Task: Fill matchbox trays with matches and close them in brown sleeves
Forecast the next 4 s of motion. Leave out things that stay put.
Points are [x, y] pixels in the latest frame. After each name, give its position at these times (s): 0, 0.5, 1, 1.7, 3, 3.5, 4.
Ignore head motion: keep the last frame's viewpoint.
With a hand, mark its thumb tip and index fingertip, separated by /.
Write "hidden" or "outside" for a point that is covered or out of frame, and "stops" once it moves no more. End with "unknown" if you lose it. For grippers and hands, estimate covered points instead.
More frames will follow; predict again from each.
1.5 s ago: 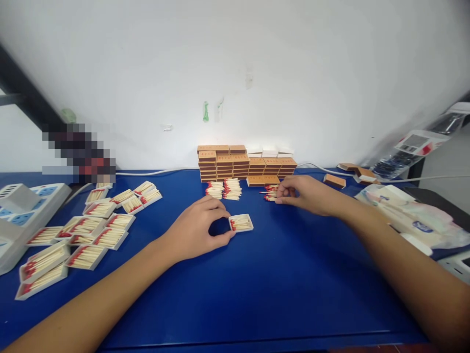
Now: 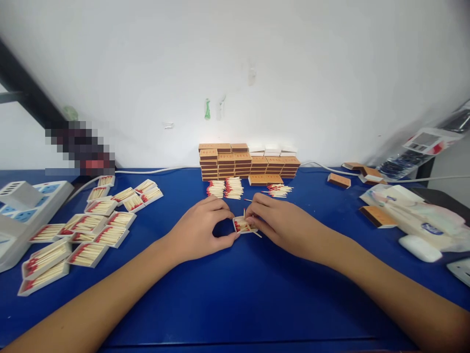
right hand: [250, 217]/[251, 223] [251, 230]/[265, 233] [252, 224]/[253, 226] [253, 219]/[252, 219] [254, 216]/[254, 221] [239, 230]/[242, 227] [247, 213]/[246, 213]

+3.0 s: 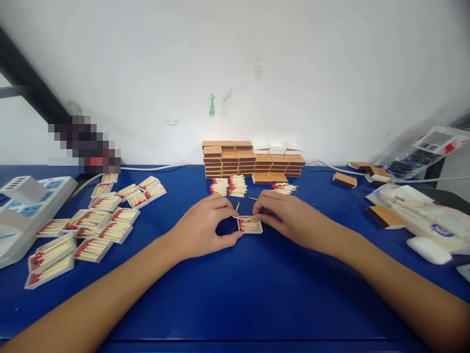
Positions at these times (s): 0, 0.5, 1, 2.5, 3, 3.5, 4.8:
white matchbox tray: [250, 226] [251, 225] [251, 223] [242, 223] stops
single red-tipped match: [238, 206] [238, 206] [238, 206] hidden [249, 206] [273, 191] hidden
right hand: [258, 214]/[258, 219] [243, 228]/[246, 225] [251, 211]/[251, 211] [251, 211]/[253, 214] [256, 205]/[260, 209] [282, 192]/[286, 194] [277, 191]/[281, 195]

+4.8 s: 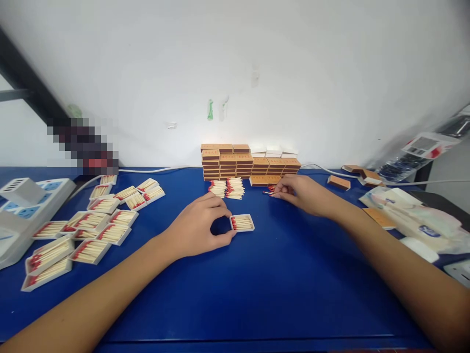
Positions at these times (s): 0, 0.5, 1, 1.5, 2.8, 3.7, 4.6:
single red-tipped match: hidden hidden [289, 209] [289, 209] [283, 209] [283, 190] hidden
left hand: [235, 231]/[235, 221] [234, 231]/[235, 222] [234, 231]/[235, 222] [234, 230]/[235, 221] [236, 232]/[236, 221] [238, 235]/[235, 210] [239, 233]/[239, 220]
right hand: [273, 193]/[278, 197] [277, 197]/[282, 201] [282, 202]/[285, 202] [272, 196]/[278, 201] [282, 210]/[289, 213] [285, 189]/[288, 192] [285, 192]/[286, 195]

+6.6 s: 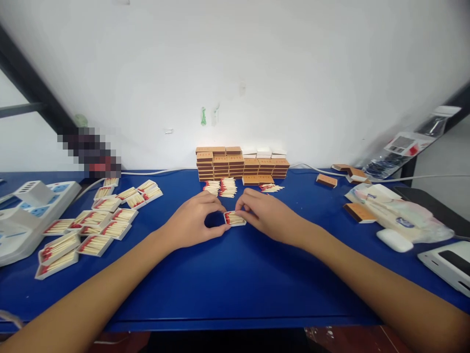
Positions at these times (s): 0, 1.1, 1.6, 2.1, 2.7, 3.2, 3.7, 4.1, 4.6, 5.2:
brown matchbox sleeve: [266, 178] [266, 178] [266, 178] [266, 178] [266, 178] [266, 178] [266, 179] [266, 177] [237, 196] [214, 205]
small bunch of red-tipped matches: hidden [265, 192] [265, 193] [266, 192] [236, 217] hidden hidden hidden hidden hidden
left hand: [229, 225]/[229, 217] [227, 225]/[227, 216] [226, 225]/[226, 216] [226, 224]/[226, 216] [229, 226]/[229, 218] [230, 226]/[234, 217] [232, 228]/[234, 218] [231, 227]/[235, 220] [231, 221]/[229, 193] [215, 215]/[216, 200]
right hand: [239, 211]/[240, 215] [268, 191]/[268, 194] [269, 192]/[272, 196] [269, 190]/[272, 194] [238, 214]/[240, 219] [283, 169]/[285, 176] [267, 179]/[275, 186] [268, 174]/[281, 182] [240, 190]/[254, 202] [242, 222]/[240, 210]

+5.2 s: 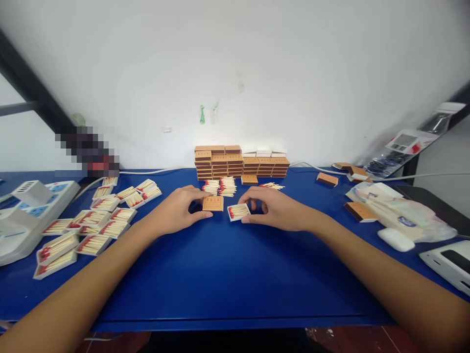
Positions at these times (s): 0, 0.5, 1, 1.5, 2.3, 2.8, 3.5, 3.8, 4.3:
white matchbox tray: [239, 212] [238, 209] [237, 204] [237, 202] [239, 219] [239, 221] [235, 217] [235, 218] [234, 212]
brown matchbox sleeve: [213, 204] [216, 211] [217, 207] [219, 205] [222, 217] [221, 220] [218, 218] [219, 218] [218, 213]
left hand: [213, 214]/[215, 199] [218, 221]/[219, 207] [219, 220]/[221, 211] [219, 220]/[223, 206] [223, 229]/[227, 214] [222, 231]/[222, 218] [219, 229]/[218, 215] [219, 228]/[218, 215] [219, 225]/[219, 211]
right hand: [241, 221]/[239, 209] [241, 217]/[234, 203] [240, 210]/[235, 197] [238, 210]/[234, 197] [239, 216]/[240, 217] [240, 215]/[242, 219] [242, 210]/[244, 212] [244, 209]/[245, 213] [240, 216]/[236, 207]

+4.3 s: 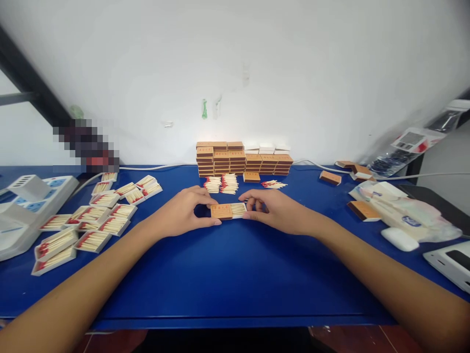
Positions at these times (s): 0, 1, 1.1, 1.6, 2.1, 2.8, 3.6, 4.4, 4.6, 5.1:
brown matchbox sleeve: [221, 211] [220, 196] [216, 182] [206, 149] [207, 148] [204, 149] stops
white matchbox tray: [267, 150] [267, 150] [267, 150] [267, 150] [267, 150] [267, 150] [267, 150] [267, 148] [268, 146] [229, 215]
left hand: [221, 223]/[221, 208] [220, 205]/[220, 191] [218, 190]/[216, 178] [219, 153]/[218, 146] [217, 153]/[214, 145] [216, 153]/[202, 139] [213, 200]/[211, 194] [216, 208]/[216, 203] [218, 206]/[217, 199] [228, 225]/[226, 213]
right hand: [243, 215]/[238, 205] [249, 199]/[241, 196] [250, 199]/[244, 200] [254, 192]/[252, 198] [259, 188]/[256, 192] [230, 159]/[227, 158] [251, 197]/[254, 202] [267, 146]/[266, 149] [268, 149]/[268, 153] [249, 201]/[249, 201]

